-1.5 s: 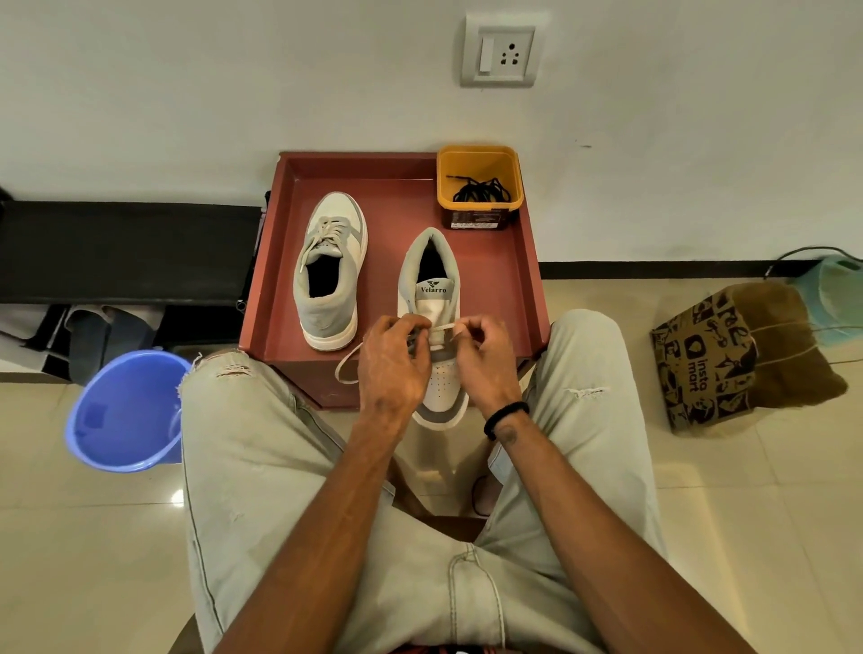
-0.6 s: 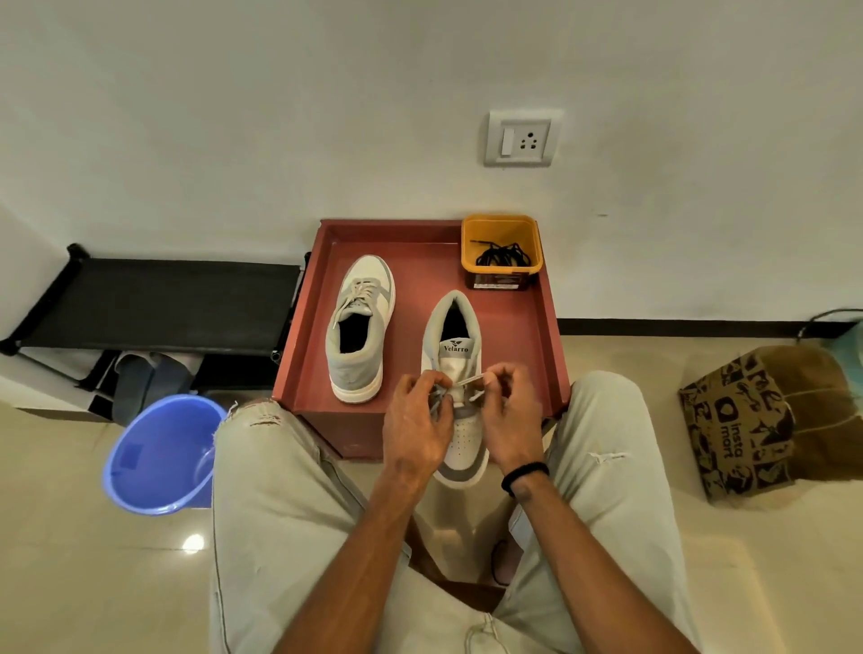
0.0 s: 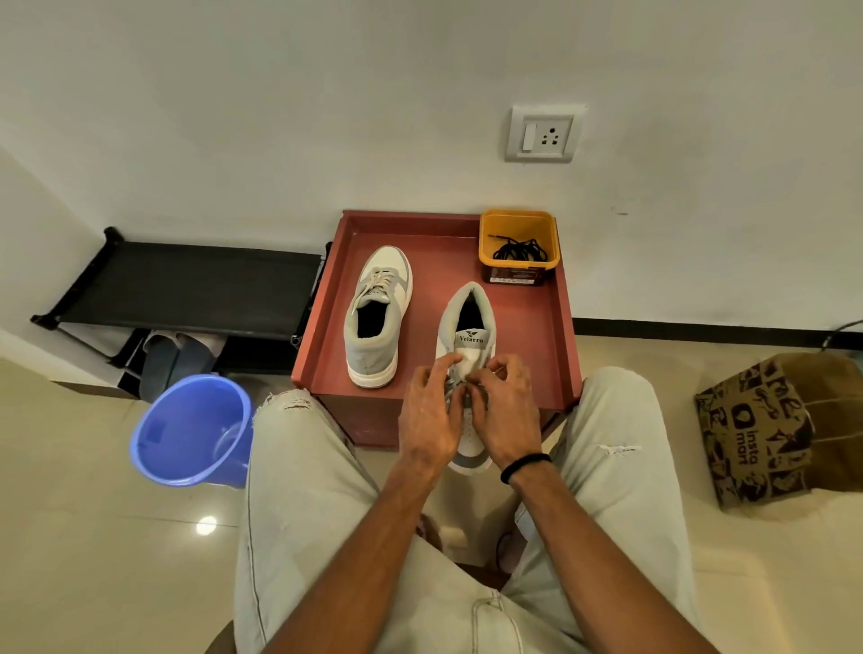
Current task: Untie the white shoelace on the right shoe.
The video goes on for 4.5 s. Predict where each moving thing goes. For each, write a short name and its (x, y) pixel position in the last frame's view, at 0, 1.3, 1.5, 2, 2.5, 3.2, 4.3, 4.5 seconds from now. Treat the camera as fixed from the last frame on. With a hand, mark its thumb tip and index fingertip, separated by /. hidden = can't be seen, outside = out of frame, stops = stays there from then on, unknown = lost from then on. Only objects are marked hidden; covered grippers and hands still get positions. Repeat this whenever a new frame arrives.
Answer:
white shoelace: (462, 383) (459, 387) (462, 383) (492, 365) (506, 396) (479, 393) (416, 373) (427, 378)
left hand: (459, 388)/(459, 355) (455, 392)/(459, 354) (466, 390)/(460, 355) (470, 388)/(460, 354) (469, 388)/(461, 354) (475, 391)/(470, 382) (400, 357)/(397, 365) (432, 370)/(405, 341)
right hand: (477, 383)/(474, 377) (469, 389)/(466, 385) (477, 383)/(474, 384) (512, 359)/(506, 357) (539, 355)/(538, 353) (498, 399)/(493, 330) (467, 419)/(477, 366) (467, 420)/(475, 366)

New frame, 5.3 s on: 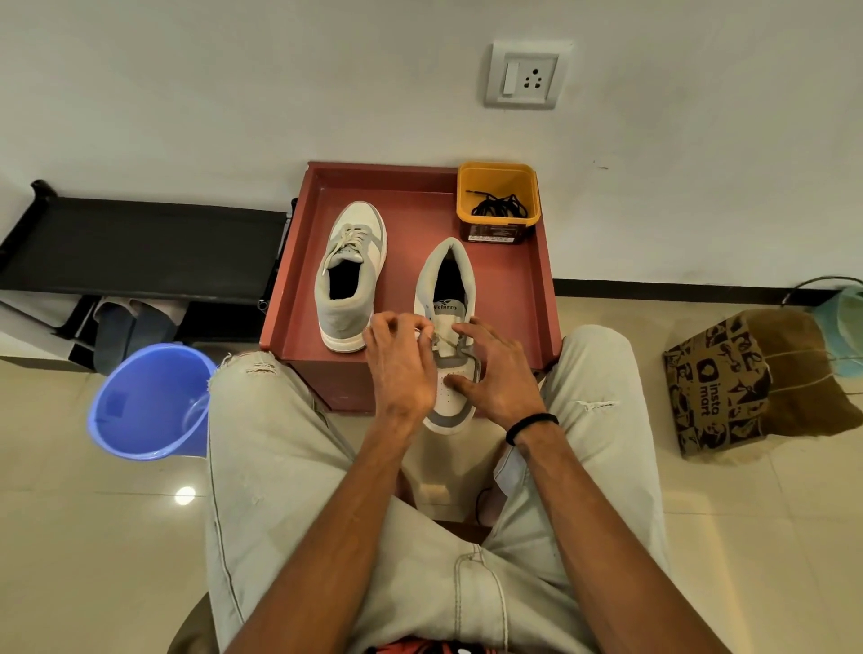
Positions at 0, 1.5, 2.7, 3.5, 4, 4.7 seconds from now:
white shoelace: (441, 345) (426, 351) (444, 344) (444, 344) (464, 336) (464, 362)
left hand: (423, 330)/(422, 328) (403, 334)/(406, 315) (434, 351)/(438, 330) (439, 351)/(440, 328) stops
right hand: (446, 382)/(455, 327) (449, 381)/(454, 334) (453, 344)/(448, 340) (454, 349)/(441, 342) (477, 328)/(482, 321) (453, 362)/(457, 354)

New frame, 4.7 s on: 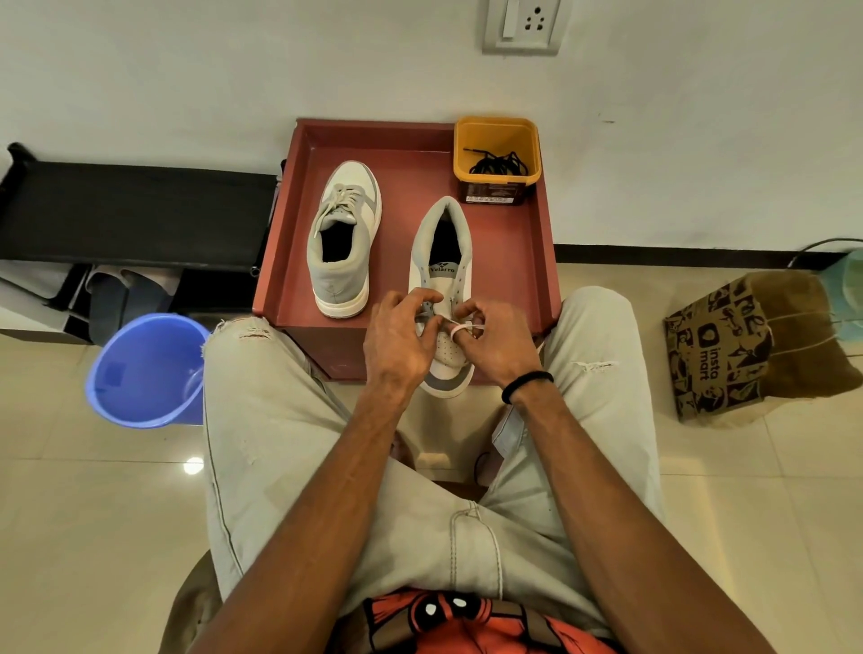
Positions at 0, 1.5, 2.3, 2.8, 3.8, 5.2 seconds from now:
white shoelace: (461, 325) (476, 290) (462, 320) (491, 305) (426, 349) (453, 171)
left hand: (439, 317)/(437, 293) (441, 316)/(435, 294) (441, 315)/(437, 292) (442, 317)/(438, 293) (413, 353)/(404, 353) (442, 163)/(452, 157)
right hand: (450, 325)/(455, 317) (487, 284)/(491, 288) (465, 322)/(469, 324) (503, 297)/(499, 305) (436, 356)/(438, 332) (462, 233)/(458, 222)

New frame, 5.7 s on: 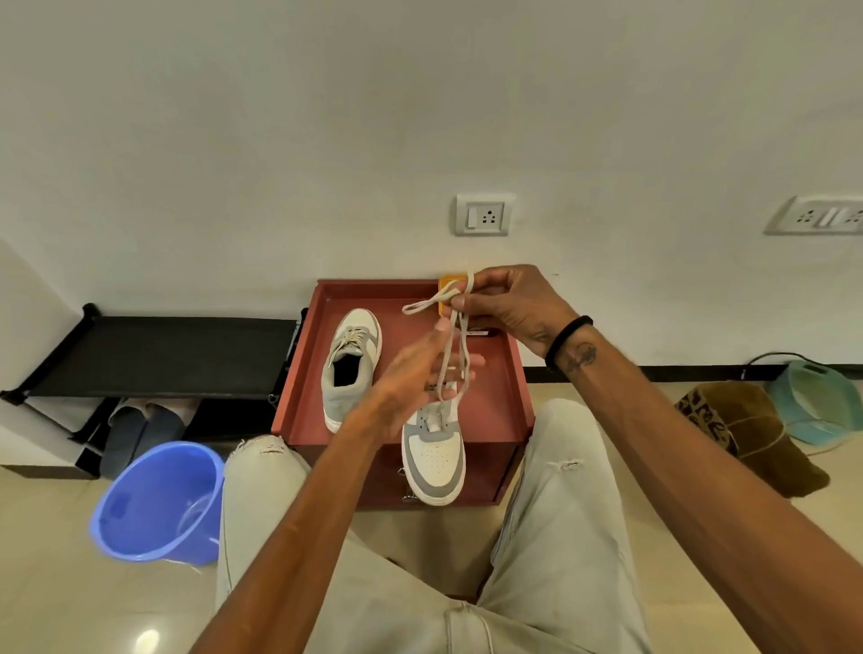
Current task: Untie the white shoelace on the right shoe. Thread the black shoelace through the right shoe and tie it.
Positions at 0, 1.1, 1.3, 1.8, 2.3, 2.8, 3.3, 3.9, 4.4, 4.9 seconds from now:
white shoelace: (456, 317) (217, 397) (140, 419) (87, 476) (129, 514) hidden hidden hidden hidden hidden
black shoelace: (476, 306) (476, 306) (476, 306) (476, 306) (476, 306) (476, 306) (466, 305) (469, 307) (478, 276) (475, 303)
left hand: (449, 323)/(471, 336) (229, 371)/(250, 369) (148, 389)/(152, 391) (77, 434)/(100, 436) (137, 397)/(155, 396) (359, 303)/(367, 308) (443, 304)/(449, 305) (446, 308)/(447, 304) (447, 294)/(448, 290) (487, 344)/(481, 321)
right hand: (457, 311)/(456, 297) (222, 384)/(235, 378) (154, 439)/(167, 412) (115, 446)/(104, 440) (163, 401)/(159, 398) (381, 308)/(377, 308) (470, 304)/(481, 303) (474, 302)/(478, 298) (485, 262)/(487, 258) (483, 296)/(487, 287)

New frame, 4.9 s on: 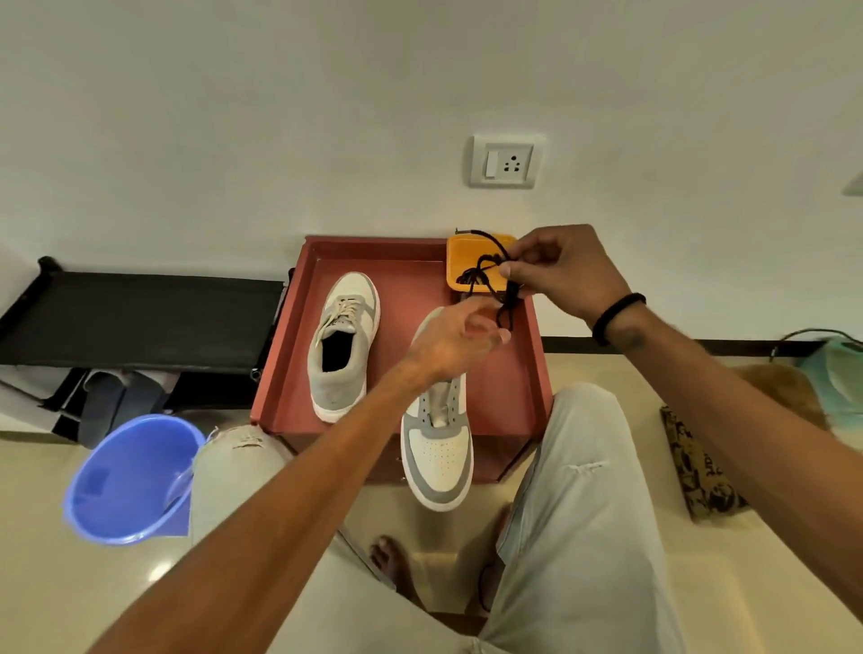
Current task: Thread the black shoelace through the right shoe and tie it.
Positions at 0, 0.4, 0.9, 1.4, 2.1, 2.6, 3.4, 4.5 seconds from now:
black shoelace: (494, 276) (510, 355) (514, 413) (478, 481) (491, 419) (477, 329) (543, 219) (483, 349)
white and grey sneaker: (437, 409) (437, 409) (432, 400) (417, 397) (419, 403) (419, 403) (419, 403) (417, 396)
left hand: (508, 332)/(500, 301) (458, 381)/(457, 370) (452, 411)/(432, 399) (435, 415)/(428, 395) (488, 455)/(490, 467) (462, 300)/(464, 248) (507, 196)/(545, 174) (433, 413)/(430, 415)
right hand: (507, 272)/(511, 260) (513, 300)/(518, 296) (523, 267)/(501, 256) (488, 386)/(474, 369) (517, 280)/(512, 269) (491, 278)/(486, 308) (563, 171)/(546, 196) (463, 378)/(457, 378)

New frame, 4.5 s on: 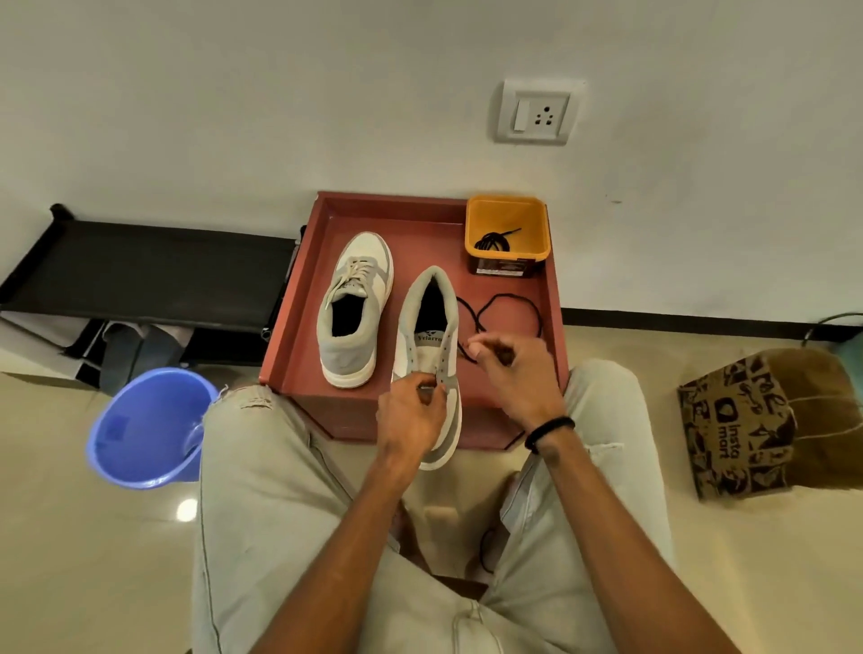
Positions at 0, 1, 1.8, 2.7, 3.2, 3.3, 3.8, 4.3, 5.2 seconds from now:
black shoelace: (499, 318) (507, 337) (505, 336) (501, 339) stops
left hand: (443, 381)/(440, 383) (432, 381)/(440, 378) (432, 380)/(423, 366) (418, 361)/(422, 362) (395, 373)/(401, 367) (391, 379)/(397, 373) (407, 389)/(410, 378) stops
right hand: (476, 347)/(469, 347) (453, 383)/(452, 380) (435, 403)/(430, 356) (437, 378)/(436, 352) (439, 382)/(438, 372) (434, 382)/(434, 375) (431, 380)/(422, 382) (432, 383)/(429, 397) (422, 380)/(424, 397)

